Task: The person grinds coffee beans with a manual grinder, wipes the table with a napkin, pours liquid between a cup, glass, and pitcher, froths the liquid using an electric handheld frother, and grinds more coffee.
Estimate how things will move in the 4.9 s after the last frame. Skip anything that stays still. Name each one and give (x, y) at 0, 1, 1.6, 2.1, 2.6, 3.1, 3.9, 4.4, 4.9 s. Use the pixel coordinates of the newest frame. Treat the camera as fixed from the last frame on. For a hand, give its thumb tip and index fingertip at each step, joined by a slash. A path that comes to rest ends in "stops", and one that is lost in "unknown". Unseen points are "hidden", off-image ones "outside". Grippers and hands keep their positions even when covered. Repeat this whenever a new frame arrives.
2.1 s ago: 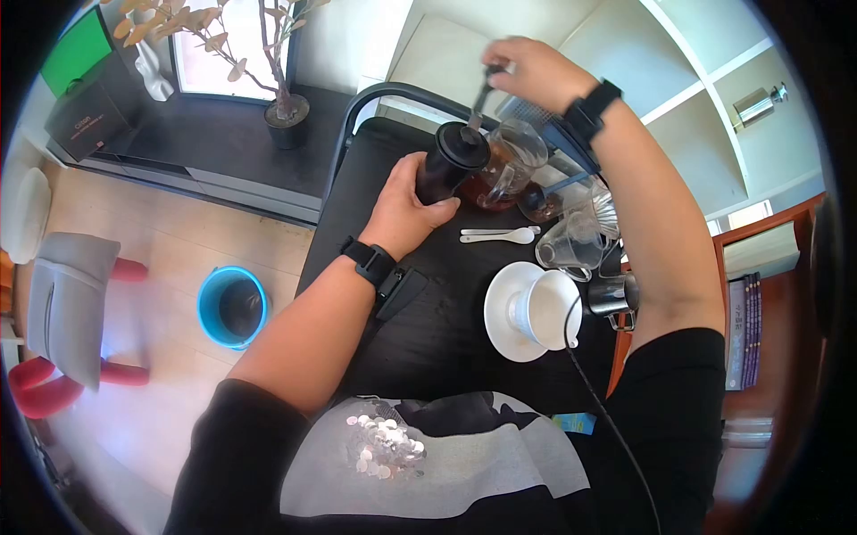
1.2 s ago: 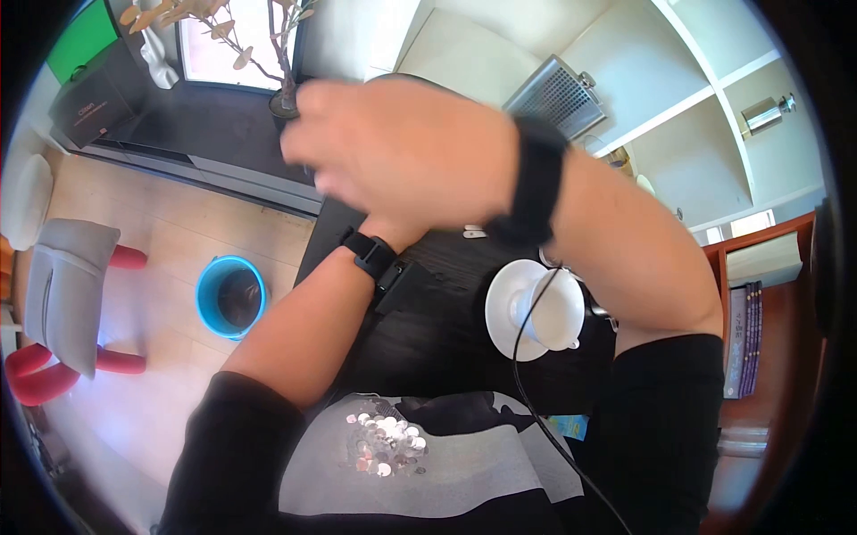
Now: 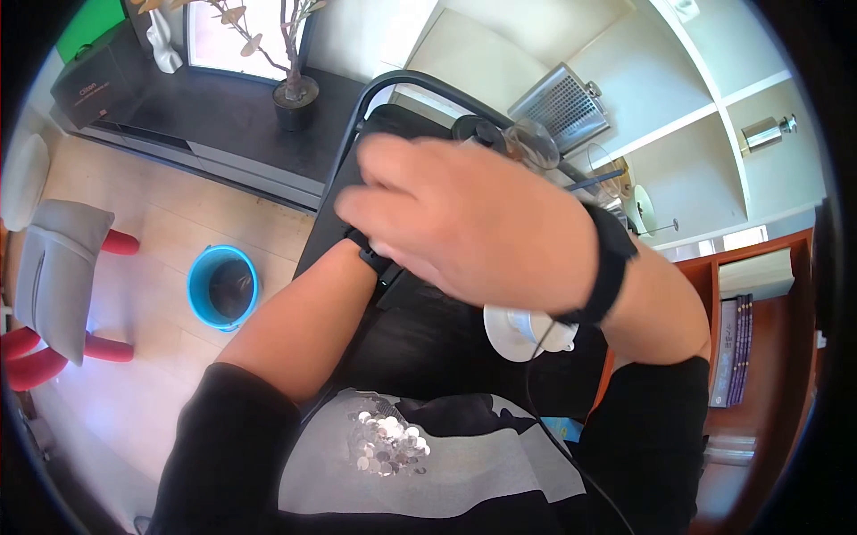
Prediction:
black manual coffee grinder: (477, 134) (467, 154) (458, 169) (474, 160) (473, 160) (468, 157) (453, 173) (474, 161) (470, 157)
left hand: (460, 190)/(453, 155) (467, 196)/(449, 152) (464, 203)/(452, 156) (469, 201)/(452, 154) (469, 201)/(453, 155) (468, 199)/(452, 155) (462, 202)/(454, 159) (470, 205)/(454, 158) (469, 199)/(452, 155)
right hand: (404, 230)/(389, 208) (582, 249)/(578, 219) (374, 103)/(347, 72) (409, 55)/(401, 42) (483, 56)/(494, 48) (573, 161)/(594, 159) (341, 127)/(354, 97) (504, 70)/(521, 66) (583, 226)/(590, 203)

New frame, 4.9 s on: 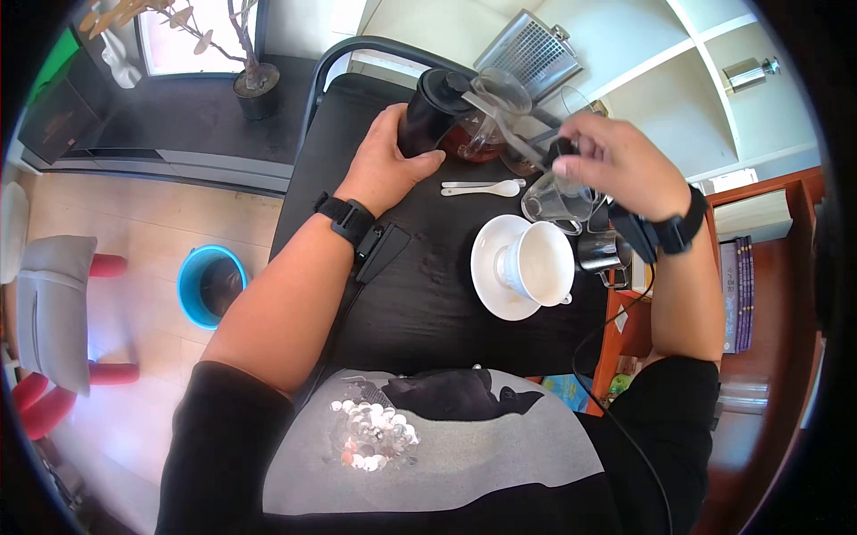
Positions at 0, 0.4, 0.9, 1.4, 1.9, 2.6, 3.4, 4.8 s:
black manual coffee grinder: (433, 111) (429, 109) (420, 108) (417, 108) (413, 108) (416, 108) stops
white cup and saucer: (528, 266) (528, 266) (528, 266) (516, 263) (516, 264) (543, 265) (547, 264) (563, 266)
right hand: (564, 168)/(568, 144) (461, 266)/(441, 193) (606, 266)/(608, 243) (546, 301)/(557, 266) (549, 288)/(553, 270) (573, 281)/(573, 272) (596, 279)/(595, 272) (546, 238)/(547, 238)

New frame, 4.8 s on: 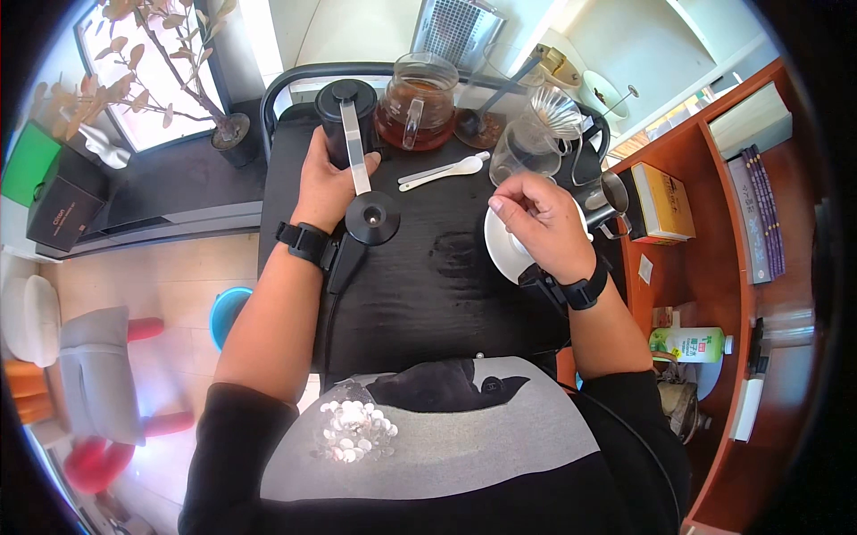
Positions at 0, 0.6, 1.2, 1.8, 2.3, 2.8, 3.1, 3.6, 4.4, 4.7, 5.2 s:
left hand: (377, 156)/(351, 134) (376, 156)/(350, 130) (376, 156)/(351, 129) (377, 157)/(348, 126) (375, 156)/(349, 127) (375, 158)/(348, 127) (377, 156)/(350, 131) (383, 153)/(350, 114) (359, 153)/(337, 127) (348, 195)/(317, 152) (484, 241)/(467, 208)
right hand: (497, 204)/(501, 204) (481, 194)/(485, 180) (433, 267)/(436, 249) (386, 216)/(386, 165) (386, 194)/(384, 152) (372, 224)/(364, 186) (431, 273)/(423, 246) (534, 313)/(527, 299) (572, 280)/(559, 277) (598, 280)/(586, 277) (601, 280)/(589, 278)

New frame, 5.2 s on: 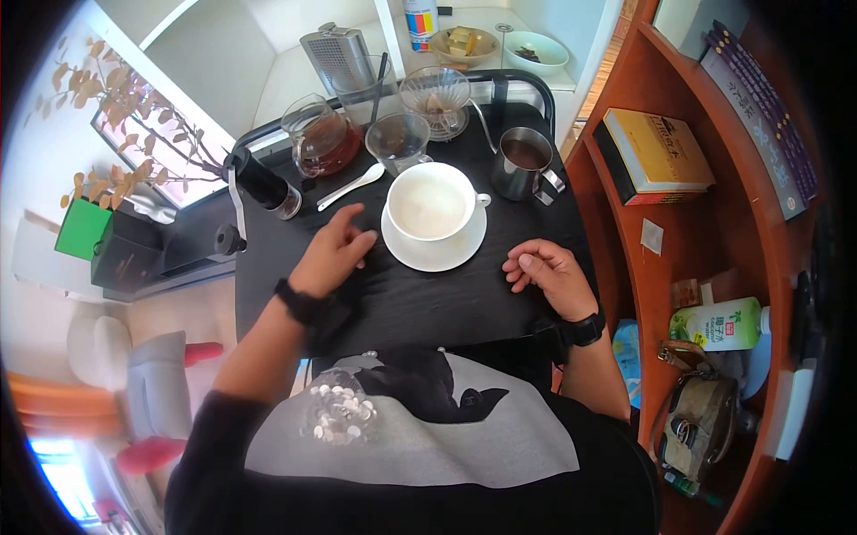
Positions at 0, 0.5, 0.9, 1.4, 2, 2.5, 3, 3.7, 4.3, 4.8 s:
white cup and saucer: (433, 211) (411, 227) (377, 237) stops
clear ribbed coffee dripper: (435, 99) (435, 99) (435, 99) (435, 99) (435, 99) (435, 99) (437, 98) (449, 89) (451, 80) (389, 114)
left hand: (370, 239)/(361, 213) (372, 238)/(369, 216) (331, 229)/(326, 211) (304, 232)/(302, 217) (269, 315)/(262, 284) (267, 315)/(259, 289) stops
right hand: (522, 257)/(510, 257) (523, 256)/(511, 256) (522, 255)/(511, 255) (531, 247)/(516, 247) (577, 185)/(580, 176) (488, 149)/(497, 137) (442, 126)/(460, 129) (456, 118)/(462, 127) (461, 100)/(463, 108) (415, 142)/(421, 145)

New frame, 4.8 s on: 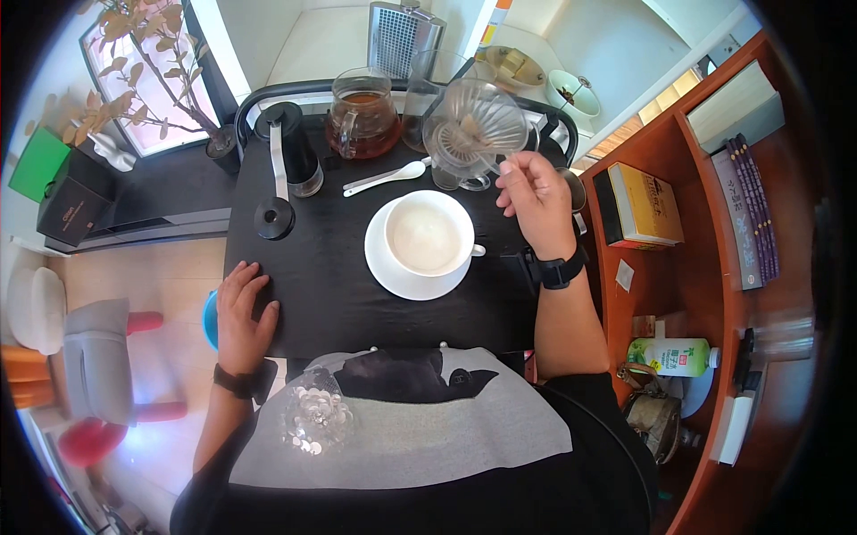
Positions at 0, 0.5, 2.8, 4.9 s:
clear ribbed coffee dripper: (475, 126) (481, 127) (496, 144) (496, 144)
steel gooseneck kettle: (573, 191) (573, 191) (556, 200) (634, 221)
right hand: (506, 167)/(504, 168) (498, 180)/(503, 165) (585, 219)/(594, 211) (686, 233)/(669, 238)

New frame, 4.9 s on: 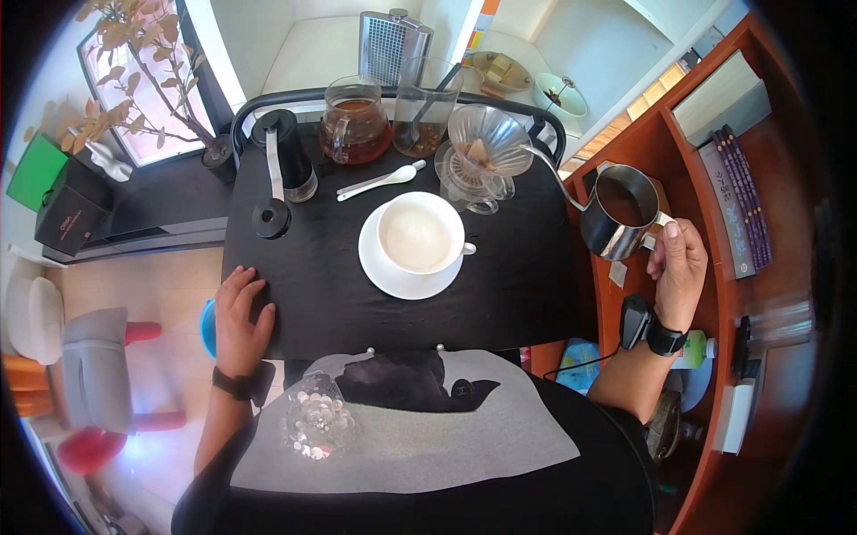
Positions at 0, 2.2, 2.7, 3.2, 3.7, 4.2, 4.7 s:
steel gooseneck kettle: (619, 211) (594, 208) (582, 211) (573, 222) (576, 222) (597, 212) (604, 204)
right hand: (672, 221)/(656, 228) (651, 212)/(638, 232) (642, 210)/(628, 233) (632, 229)/(616, 246) (632, 238)/(617, 256) (650, 224)/(637, 239) (662, 206)/(647, 220)

